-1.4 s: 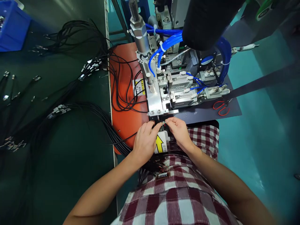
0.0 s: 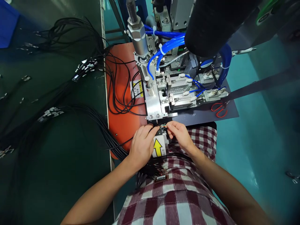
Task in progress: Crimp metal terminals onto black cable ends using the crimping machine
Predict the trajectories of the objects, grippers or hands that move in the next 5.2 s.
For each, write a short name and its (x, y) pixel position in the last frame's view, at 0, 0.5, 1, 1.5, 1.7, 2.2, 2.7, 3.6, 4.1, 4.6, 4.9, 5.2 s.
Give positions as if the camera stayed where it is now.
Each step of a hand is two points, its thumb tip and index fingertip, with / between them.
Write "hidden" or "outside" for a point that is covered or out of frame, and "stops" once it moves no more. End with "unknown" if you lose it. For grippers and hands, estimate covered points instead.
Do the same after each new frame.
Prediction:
black cable: (161, 126) (160, 126) (161, 125) (147, 130) (147, 129) (147, 128) (159, 126) (142, 129) (140, 127) (130, 112) stops
left hand: (152, 135)/(159, 127) (151, 135)/(159, 126) (154, 134)/(160, 126) (143, 144)/(145, 129) (140, 140)/(143, 128) (139, 141)/(145, 129) (155, 134)/(161, 126) (141, 141)/(147, 129) (138, 139)/(145, 127) (137, 142)/(143, 139) (134, 162)/(136, 164) (136, 166)/(136, 168)
right hand: (166, 123)/(166, 128) (164, 122)/(166, 128) (167, 119)/(166, 128) (164, 121)/(166, 127) (164, 121)/(165, 127) (164, 121)/(166, 127) (164, 121)/(165, 127) (177, 129)/(178, 134) (185, 135)/(185, 139) (188, 139)/(187, 143) (183, 147)/(185, 152) (176, 147)/(178, 153)

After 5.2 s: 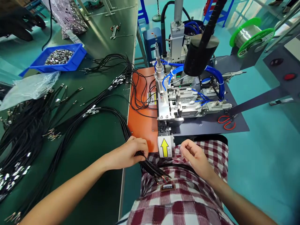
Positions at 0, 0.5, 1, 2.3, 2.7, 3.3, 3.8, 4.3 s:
black cable: (143, 156) (156, 139) (170, 148) (165, 152) (162, 152) (159, 151) (167, 141) (169, 141)
black cable: hidden hidden hidden hidden (137, 72) (94, 75) (101, 83) (101, 83)
left hand: (146, 158)/(146, 159) (145, 140)/(148, 140) (168, 152)/(172, 151) (153, 123)/(155, 123) (148, 72)/(147, 73) (98, 67)/(99, 72) (168, 143)/(171, 147) (168, 143)/(171, 140)
right hand: (181, 147)/(183, 153) (181, 145)/(175, 141) (172, 149)/(169, 146) (176, 151)/(176, 155) unknown

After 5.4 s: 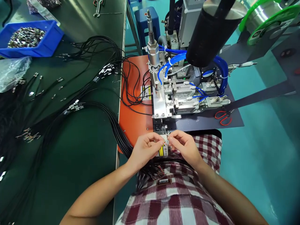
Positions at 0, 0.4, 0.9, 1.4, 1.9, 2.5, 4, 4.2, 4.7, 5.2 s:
right hand: (169, 138)/(169, 141) (166, 142)/(167, 142) (165, 143)/(167, 144) (166, 143)/(168, 145) (168, 142)/(168, 145) (166, 142)/(167, 144) (164, 140)/(166, 143) stops

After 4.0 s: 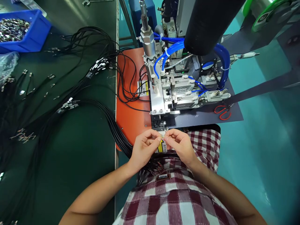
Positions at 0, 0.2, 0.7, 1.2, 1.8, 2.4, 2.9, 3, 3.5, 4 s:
black cable: (162, 137) (162, 137) (163, 136) (164, 138) (161, 127) (163, 123) stops
left hand: (163, 136)/(161, 140) (163, 136)/(160, 140) (162, 135)/(160, 139) (163, 140)/(164, 139) (159, 128)/(161, 125) (156, 127)/(162, 123) stops
right hand: (163, 137)/(165, 139) (163, 137)/(165, 139) (165, 135)/(164, 137) (164, 135)/(166, 141) (167, 124)/(169, 129) (166, 120)/(167, 125) stops

